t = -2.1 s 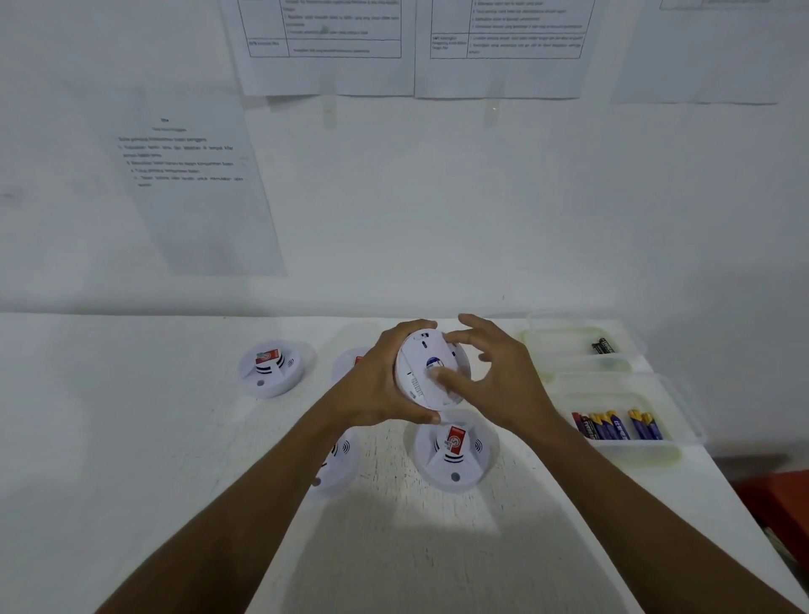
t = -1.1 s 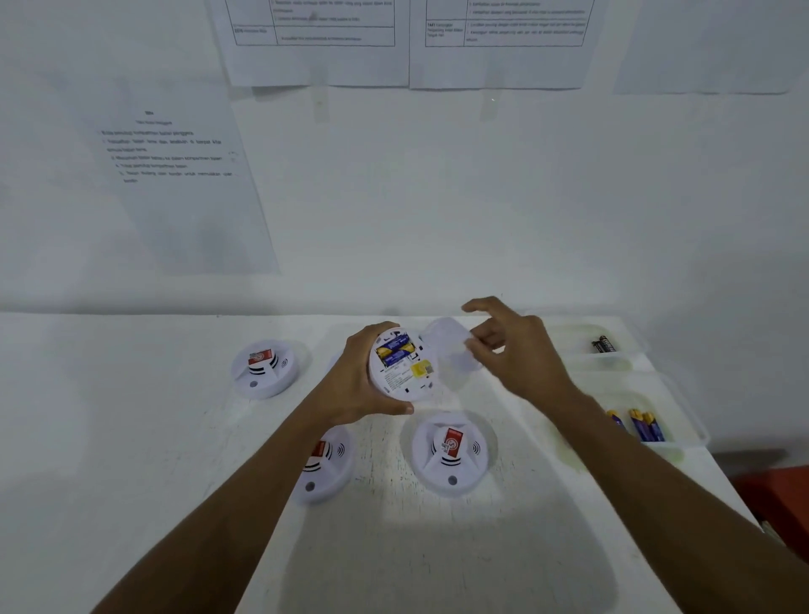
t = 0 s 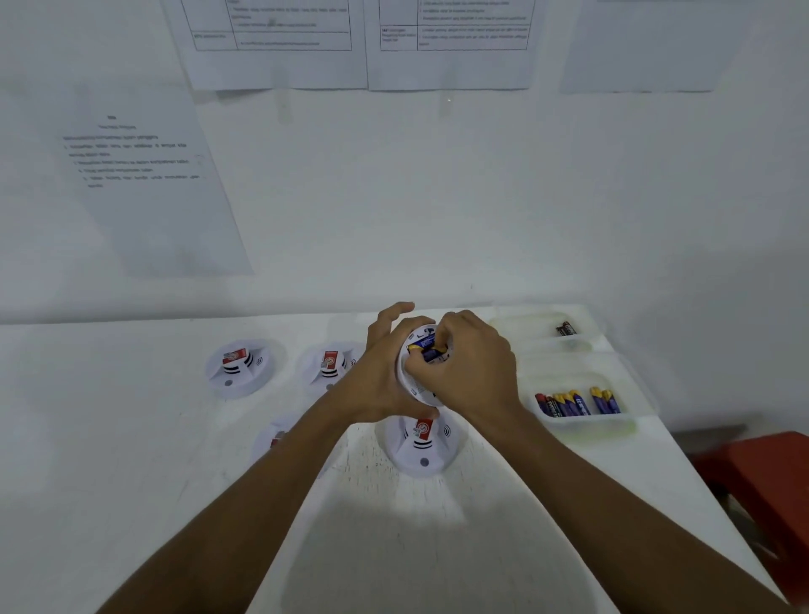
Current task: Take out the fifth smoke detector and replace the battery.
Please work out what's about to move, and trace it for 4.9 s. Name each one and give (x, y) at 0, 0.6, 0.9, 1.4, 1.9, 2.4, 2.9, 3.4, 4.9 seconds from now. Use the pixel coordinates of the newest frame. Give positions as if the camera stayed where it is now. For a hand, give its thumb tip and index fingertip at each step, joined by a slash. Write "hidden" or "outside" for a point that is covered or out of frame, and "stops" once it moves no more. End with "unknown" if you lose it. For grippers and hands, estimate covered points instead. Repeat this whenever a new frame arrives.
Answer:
white round smoke detector: (423, 365) (424, 371) (428, 371) (476, 374) (527, 369) (543, 372) (547, 367) (549, 361) (509, 333)
blue and yellow battery: (423, 343) (423, 348) (428, 350) (480, 363) (592, 365) hidden hidden hidden hidden
blue and yellow battery: (432, 354) (432, 360) (437, 361) (480, 360) (522, 358) (539, 360) (545, 356) (549, 349) hidden
clear plastic box: (541, 327) (541, 327) (541, 327) (541, 327) (541, 327) (541, 327) (541, 327) (541, 327) (573, 313)
left hand: (445, 415)/(440, 327) (443, 416)/(436, 325) (447, 422)/(438, 333) (493, 422)/(480, 330) (539, 425)/(525, 328) (554, 422)/(542, 331) (561, 411)/(548, 328) (576, 396)/(540, 331) (527, 377)/(503, 297)
right hand: (412, 350)/(439, 342) (409, 354)/(439, 322) (413, 358)/(440, 325) (472, 366)/(466, 347) (593, 359)/(578, 352) (598, 366)/(588, 361) (566, 356)/(558, 345) (556, 336)/(569, 333) (595, 305)/(584, 302)

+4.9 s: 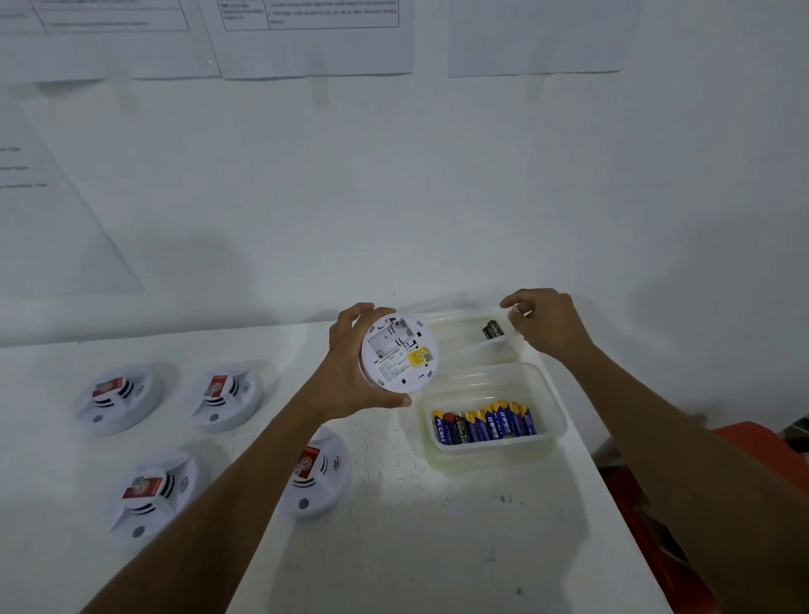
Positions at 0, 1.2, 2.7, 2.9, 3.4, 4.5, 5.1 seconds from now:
white round smoke detector: (399, 353) (369, 349) (363, 374) (358, 367) (362, 359) (366, 377) (351, 393)
black battery: (497, 328) (453, 345) (362, 363) (359, 355) (361, 352) (366, 365) (366, 371)
black battery: (489, 332) (489, 332) (489, 332) (489, 332) (430, 347) (379, 338) (355, 368)
left hand: (416, 404)/(395, 312) (385, 395)/(364, 312) (379, 423)/(363, 331) (371, 418)/(357, 324) (377, 409)/(361, 316) (384, 427)/(368, 329) (371, 445)/(353, 345)
right hand: (515, 311)/(504, 308) (446, 341)/(444, 328) (375, 366)/(375, 350) (426, 330)/(416, 318) (426, 348)/(437, 336) (379, 349)/(376, 331) (324, 385)/(343, 362)

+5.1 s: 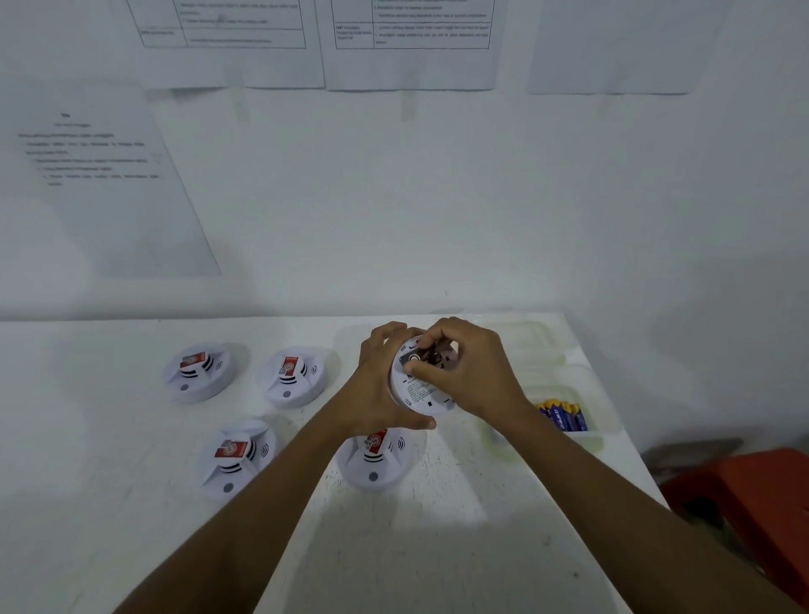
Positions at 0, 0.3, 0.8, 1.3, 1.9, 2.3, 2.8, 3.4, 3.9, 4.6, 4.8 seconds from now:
white round smoke detector: (426, 375) (427, 376) (385, 370) (342, 361) (328, 356) (340, 356) (342, 354) (340, 357) (335, 351) (333, 353) (342, 361)
white detector back plate: hidden hidden hidden (397, 370) (391, 358) (368, 330) (345, 351) (338, 352) (335, 346) (339, 351) hidden
black battery: (433, 358) (432, 361) (380, 359) (341, 349) (328, 345) (340, 344) hidden hidden hidden hidden hidden
black battery: (426, 354) (425, 352) (376, 349) (338, 340) (324, 334) (336, 334) hidden hidden hidden hidden hidden
left hand: (441, 425)/(431, 331) (442, 424)/(428, 333) (394, 418)/(385, 326) (345, 410)/(338, 325) (335, 404)/(327, 320) (348, 403)/(338, 321) (355, 399)/(341, 320) (354, 398)/(341, 322) (355, 389)/(336, 324) (354, 394)/(339, 318) (343, 365)/(332, 330)
right hand: (404, 365)/(420, 347) (396, 363)/(425, 325) (388, 350)/(398, 337) (393, 338)/(388, 337) (410, 350)/(404, 331) (394, 317)/(404, 295) (366, 345)/(362, 331) (326, 360)/(354, 335) (318, 343)/(349, 319) (327, 339)/(341, 329) (349, 336)/(361, 306)

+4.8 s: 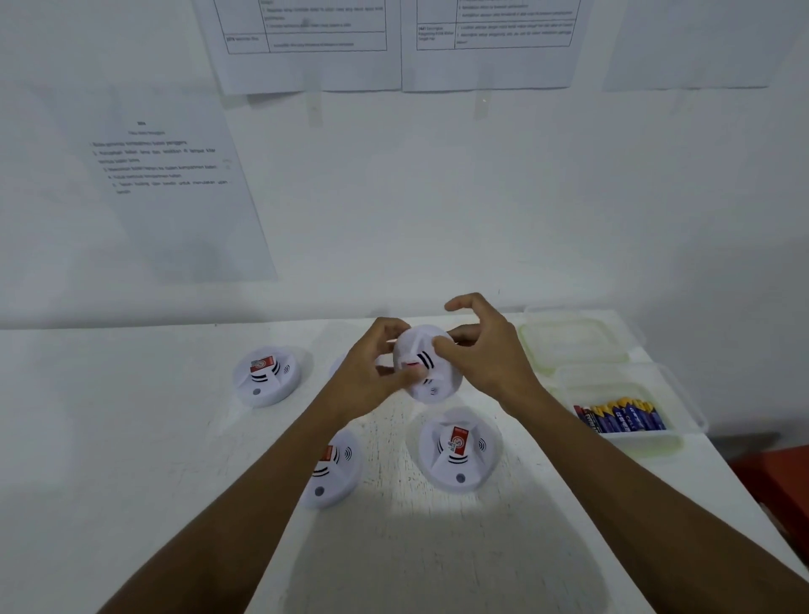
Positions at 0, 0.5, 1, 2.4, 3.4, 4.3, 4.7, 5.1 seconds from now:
white round smoke detector: (427, 363) (428, 348) (430, 357) (433, 341) (440, 345) stops
left hand: (428, 368)/(413, 333) (411, 343)/(409, 314) (421, 365)/(412, 329) (421, 349)/(416, 318) (427, 350)/(422, 319) (429, 353)/(425, 319) (431, 353)/(422, 318) (435, 353)/(428, 316)
right hand: (436, 338)/(445, 309) (456, 345)/(450, 328) (428, 377)/(448, 336) (446, 350)/(447, 319) (451, 351)/(455, 319) stops

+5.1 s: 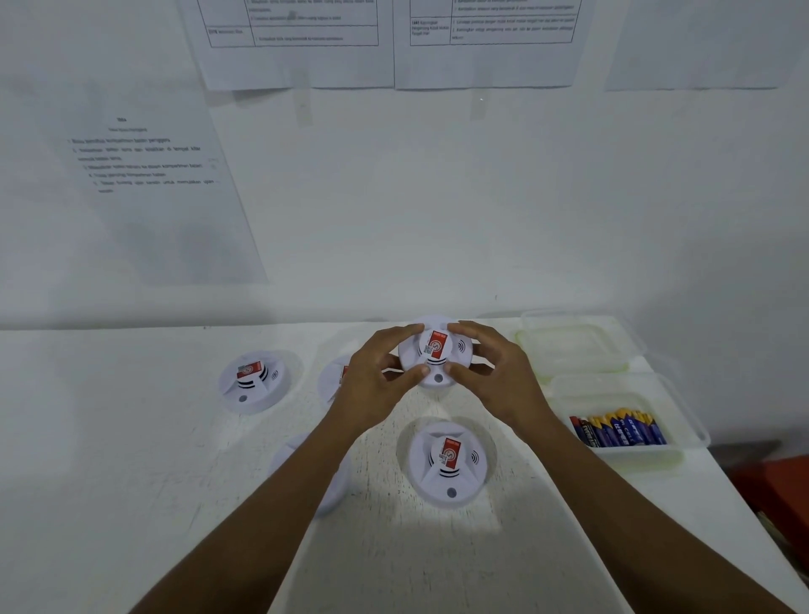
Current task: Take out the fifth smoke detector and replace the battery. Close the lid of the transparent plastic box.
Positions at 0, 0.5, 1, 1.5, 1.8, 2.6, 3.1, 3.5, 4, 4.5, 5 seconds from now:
white round smoke detector: (435, 351) (436, 356) (442, 375) stops
clear plastic box of batteries: (618, 417) (618, 417) (618, 417) (618, 417) (618, 417) (608, 421) (620, 425) (628, 432) (624, 442) stops
clear lid with green rim: (621, 442) (621, 442) (621, 442) (621, 442) (621, 442) (608, 441) (728, 424) outside (647, 393) (637, 422) (621, 421)
left hand: (427, 363)/(420, 325) (428, 366)/(421, 331) (433, 376)/(433, 352) (451, 375)/(444, 342) (573, 425)/(549, 356) (600, 459)/(555, 367) (627, 471)/(575, 372) (645, 483)/(586, 372) (583, 397)/(555, 344) (578, 424)/(565, 370) (576, 429)/(551, 387)
right hand: (446, 365)/(450, 328) (448, 369)/(451, 333) (450, 378)/(450, 352) (464, 367)/(461, 339) (619, 379)/(611, 360) (673, 433)/(676, 401) (796, 403)/(806, 357) outside (744, 404)/(775, 356) (721, 412)/(732, 380) (697, 419)/(698, 398)

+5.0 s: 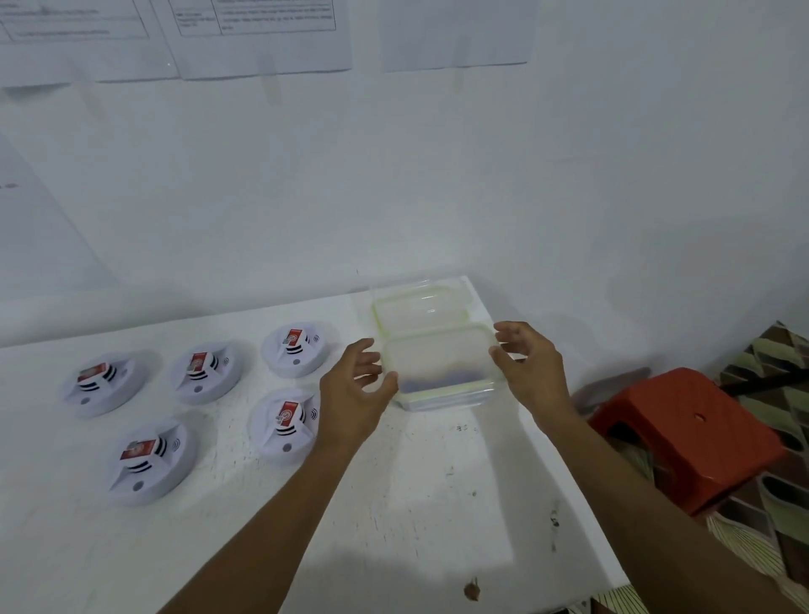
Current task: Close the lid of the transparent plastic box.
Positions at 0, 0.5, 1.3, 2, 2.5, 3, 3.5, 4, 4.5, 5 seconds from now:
clear plastic box: (420, 304) (420, 304) (420, 304) (420, 304) (409, 298) (398, 301) (413, 294) stops
clear lid with green rim: (421, 311) (421, 311) (421, 311) (421, 311) (419, 311) (457, 303) (491, 221) (404, 270) (413, 290) (411, 290)
left hand: (394, 371)/(372, 339) (427, 392)/(398, 348) (438, 371)/(405, 326) (404, 320)/(376, 294) (395, 311)/(361, 269) (390, 321)/(355, 279) (406, 319)/(365, 271) (351, 289)/(332, 263) (366, 291)/(346, 266) (377, 300)/(352, 278)
right hand: (494, 346)/(495, 329) (468, 384)/(476, 342) (463, 361)/(467, 313) (479, 296)/(478, 283) (462, 297)/(464, 288) (495, 286)/(493, 258) (536, 207)/(548, 179) (461, 261)/(469, 232) (463, 268)/(470, 245) (458, 279)/(459, 258)

